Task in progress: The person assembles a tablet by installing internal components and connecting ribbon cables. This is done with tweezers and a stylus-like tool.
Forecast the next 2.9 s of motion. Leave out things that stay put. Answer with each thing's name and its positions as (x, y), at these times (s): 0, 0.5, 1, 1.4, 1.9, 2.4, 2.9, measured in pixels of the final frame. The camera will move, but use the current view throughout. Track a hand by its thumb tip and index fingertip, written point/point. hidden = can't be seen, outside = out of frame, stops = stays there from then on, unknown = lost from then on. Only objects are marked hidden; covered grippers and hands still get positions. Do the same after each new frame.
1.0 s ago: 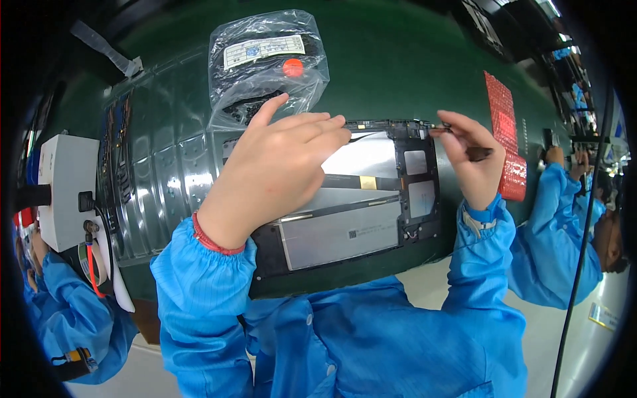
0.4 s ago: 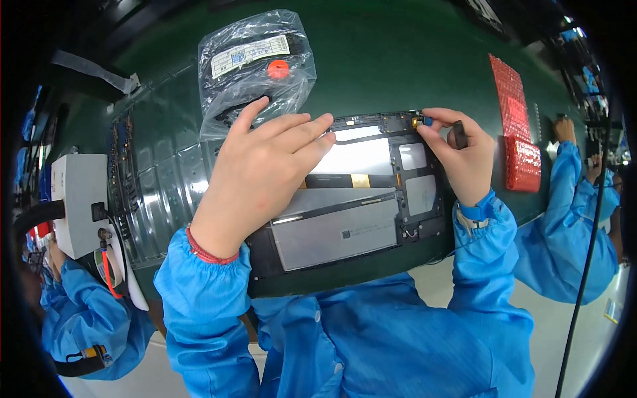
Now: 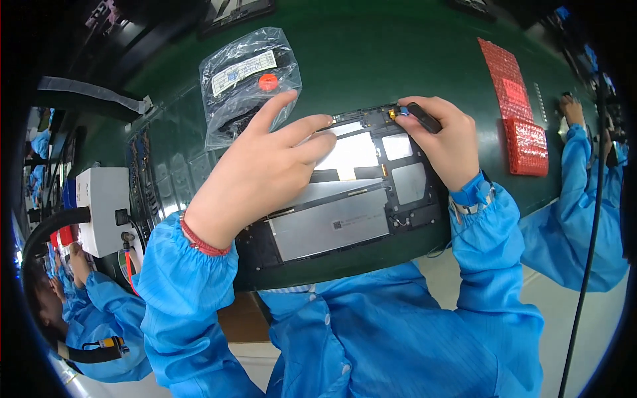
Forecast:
black tablet with open back: (326, 187) (326, 187) (326, 187) (317, 202) (314, 172) (335, 250) (297, 163)
black tweezers: (423, 117) (434, 111) (337, 151) (343, 172) (409, 164) (426, 125) (443, 82)
left hand: (303, 155)/(316, 145) (322, 150)/(336, 145) (320, 294)/(336, 260) (334, 275)/(351, 247) (377, 305)/(356, 265) (364, 314)/(407, 313) (410, 270)/(409, 241)
right hand: (406, 117)/(406, 102) (408, 111)/(410, 94) (358, 138)/(322, 116) (357, 157)/(330, 138) (366, 150)/(321, 87) (403, 76)/(361, 12) (382, 84)/(313, 27)

